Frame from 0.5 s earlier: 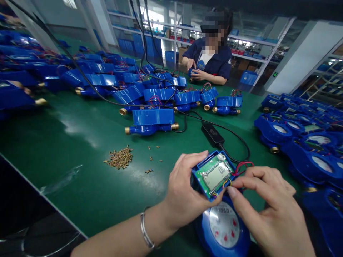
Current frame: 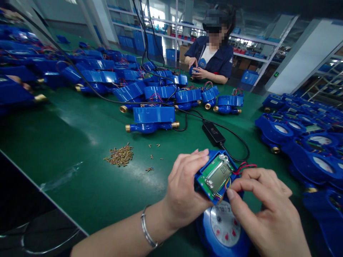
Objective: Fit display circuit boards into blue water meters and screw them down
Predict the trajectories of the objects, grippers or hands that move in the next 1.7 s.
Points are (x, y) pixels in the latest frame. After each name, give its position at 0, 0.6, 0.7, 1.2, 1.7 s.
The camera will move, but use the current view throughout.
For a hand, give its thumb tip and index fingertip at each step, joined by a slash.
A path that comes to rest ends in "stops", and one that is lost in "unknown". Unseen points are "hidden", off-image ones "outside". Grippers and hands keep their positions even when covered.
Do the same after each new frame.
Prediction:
left hand: (219, 186)/(210, 161) (217, 184)/(209, 156) (216, 183)/(209, 156) (215, 181)/(209, 157) (217, 182)/(210, 154)
right hand: (230, 188)/(230, 194) (227, 186)/(226, 180) (227, 185)/(225, 180) (226, 185)/(223, 177) (227, 182)/(223, 182)

